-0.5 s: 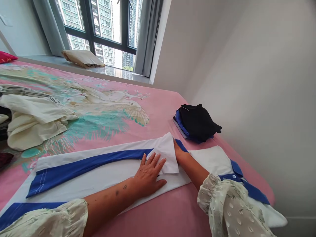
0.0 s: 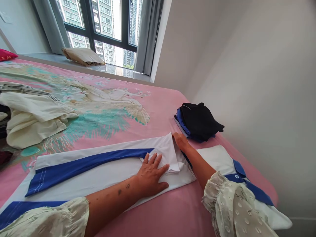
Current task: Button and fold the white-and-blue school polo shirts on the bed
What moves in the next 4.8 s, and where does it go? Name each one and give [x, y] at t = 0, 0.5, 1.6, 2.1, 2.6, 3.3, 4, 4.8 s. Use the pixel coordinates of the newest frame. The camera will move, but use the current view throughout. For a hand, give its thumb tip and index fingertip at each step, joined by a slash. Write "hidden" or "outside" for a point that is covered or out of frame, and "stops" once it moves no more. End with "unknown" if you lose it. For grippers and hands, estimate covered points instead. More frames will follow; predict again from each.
left hand: [168, 186]/[169, 166] [168, 186]/[169, 167] [161, 171]/[162, 159] [162, 167]/[163, 170] [154, 180]/[159, 171] [142, 147]/[145, 144] [138, 161]/[143, 156] [135, 169]/[144, 159]

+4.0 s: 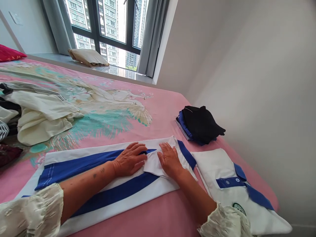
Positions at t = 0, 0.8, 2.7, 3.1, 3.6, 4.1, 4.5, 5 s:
white polo shirt with blue collar and blue side panels: [111, 181] [115, 177] [138, 163] [146, 164] stops
left hand: [142, 161]/[147, 157] [139, 168]/[148, 159] [130, 120]/[126, 118] [183, 136]/[175, 133] [150, 178]/[157, 166] [145, 161]/[147, 148] [143, 153]/[139, 141] [164, 155]/[166, 148]
right hand: [159, 153]/[160, 146] [154, 173]/[160, 158] [132, 179]/[118, 183] [193, 171]/[184, 169] [208, 177]/[206, 171] [152, 156]/[153, 145] [173, 152]/[174, 146] [198, 179]/[195, 179]

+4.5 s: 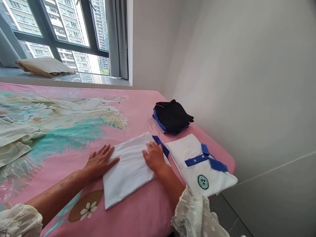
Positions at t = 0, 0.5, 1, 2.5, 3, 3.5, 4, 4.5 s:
white polo shirt with blue collar and blue side panels: [134, 166] [132, 167] [131, 171] [132, 176] [128, 164] [123, 150] stops
white polo shirt with blue collar and green badge: [199, 165] [199, 165] [199, 165] [199, 165] [199, 165] [192, 160] [190, 159] [189, 160]
left hand: [118, 159]/[114, 147] [137, 155]/[139, 148] [145, 136]/[148, 131] outside unknown
right hand: [145, 150]/[147, 144] [168, 168]/[167, 168] [165, 164]/[167, 165] outside/[2, 227] [131, 206]/[127, 197] [240, 174]/[235, 176] [241, 163]/[234, 161] [242, 163]/[235, 159]

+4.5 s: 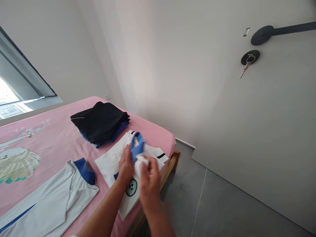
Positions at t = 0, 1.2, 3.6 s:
white polo shirt with blue collar and blue side panels: [47, 205] [47, 205] [75, 221]
white polo shirt with blue collar and green badge: [126, 172] [120, 171] [120, 171]
right hand: [144, 164]/[143, 159] outside outside

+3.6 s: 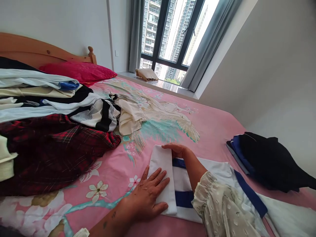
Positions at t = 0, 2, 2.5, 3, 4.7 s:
white polo shirt with blue collar and blue side panels: [197, 186] [189, 189] [183, 186] [182, 187] [197, 189]
right hand: [162, 146]/[162, 149] [135, 164]/[137, 158] [156, 148]/[152, 144] [134, 182]/[129, 173] [160, 153]/[157, 154]

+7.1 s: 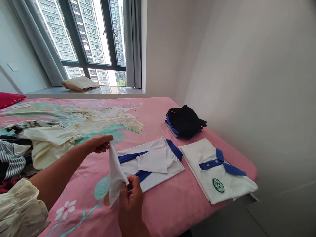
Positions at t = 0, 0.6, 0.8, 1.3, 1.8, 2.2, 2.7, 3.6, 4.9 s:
white polo shirt with blue collar and blue side panels: [146, 166] [160, 163] [159, 163] [158, 163] [159, 165] [157, 166] [155, 165] [159, 165] [119, 207]
left hand: [115, 140]/[109, 143] [168, 136]/[165, 140] [164, 136]/[162, 139] [138, 157]/[140, 154] [132, 156]/[134, 154] [149, 174]/[148, 153] [147, 193]/[152, 174] [140, 153]/[139, 153] outside/[103, 222]
right hand: [124, 185]/[122, 184] [182, 165]/[180, 167] [188, 167]/[189, 166] [167, 140]/[168, 137] [169, 137]/[170, 136] [157, 148]/[158, 142] [157, 149]/[158, 143] [167, 145]/[166, 141] [128, 217]/[123, 199]

